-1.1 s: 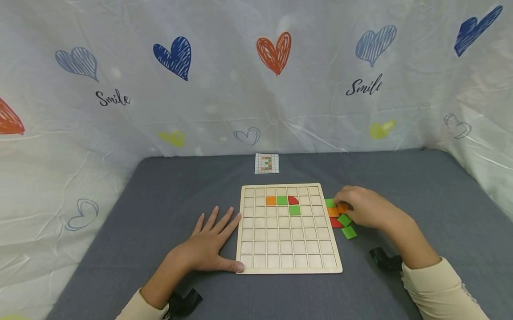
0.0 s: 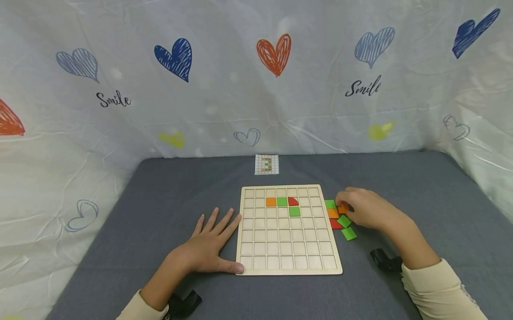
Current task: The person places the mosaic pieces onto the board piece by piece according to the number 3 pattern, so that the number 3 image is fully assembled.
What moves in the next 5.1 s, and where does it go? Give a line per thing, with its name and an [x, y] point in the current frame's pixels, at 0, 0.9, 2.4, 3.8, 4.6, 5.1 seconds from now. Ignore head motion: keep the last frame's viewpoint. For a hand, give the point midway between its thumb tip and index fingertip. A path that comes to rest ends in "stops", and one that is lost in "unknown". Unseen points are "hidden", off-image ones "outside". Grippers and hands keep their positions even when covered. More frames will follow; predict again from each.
orange square tile: [343, 210] [336, 210] [301, 222] [296, 223] stops
right hand: [341, 212] [335, 214] [301, 225] [321, 205] [331, 207] [329, 206]

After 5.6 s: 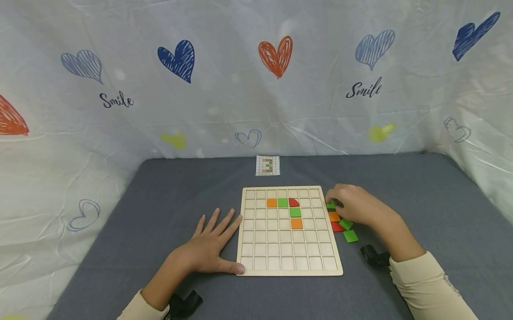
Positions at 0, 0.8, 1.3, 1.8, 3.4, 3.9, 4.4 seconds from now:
green square tile: [331, 205] [319, 211] [310, 215] [298, 221] [284, 224] stops
right hand: [330, 207] [317, 213] [310, 217] [299, 223] [291, 230] [314, 226] [335, 224]

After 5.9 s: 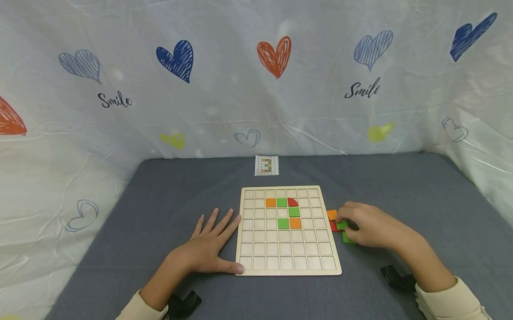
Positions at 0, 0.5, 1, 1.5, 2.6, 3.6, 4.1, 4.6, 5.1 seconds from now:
green square tile: [342, 225] [335, 227] [326, 231] [309, 235] [296, 235] stops
right hand: [341, 229] [333, 231] [324, 234] [310, 237] [309, 232] [331, 229] [339, 231] stops

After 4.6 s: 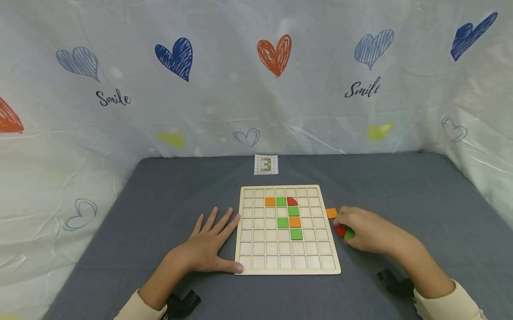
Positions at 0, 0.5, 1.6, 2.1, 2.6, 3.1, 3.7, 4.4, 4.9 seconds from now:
red quarter-circle tile: [341, 230] [341, 229] [333, 230] [324, 238] [311, 246] [302, 249] [298, 248] stops
right hand: [339, 235] [337, 234] [329, 237] [322, 243] [310, 250] [301, 254] [295, 253] [296, 253] [297, 258]

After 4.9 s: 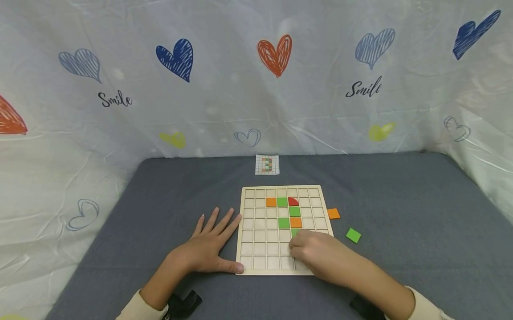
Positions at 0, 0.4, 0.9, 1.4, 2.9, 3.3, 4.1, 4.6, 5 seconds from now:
green square tile: [354, 235] [354, 235] [354, 235] [353, 237] [315, 243] [304, 246] [285, 252] hidden hidden
right hand: [298, 258] [314, 258] [342, 244] [347, 242] [312, 245] [303, 248] [286, 255] [283, 255] [280, 254]

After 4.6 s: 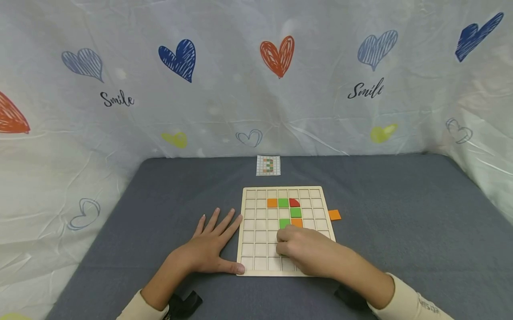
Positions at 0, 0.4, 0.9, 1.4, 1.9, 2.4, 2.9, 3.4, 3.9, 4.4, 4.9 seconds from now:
orange square tile: [334, 215] [334, 215] [334, 215] [334, 215] [333, 214] [334, 214] [331, 214] [320, 221] [311, 229] [299, 239] [290, 247]
right hand: [284, 256] [281, 255] [282, 255] [293, 244] [329, 218] [331, 216] [328, 217] [317, 223] [307, 232] [298, 240] [291, 248]

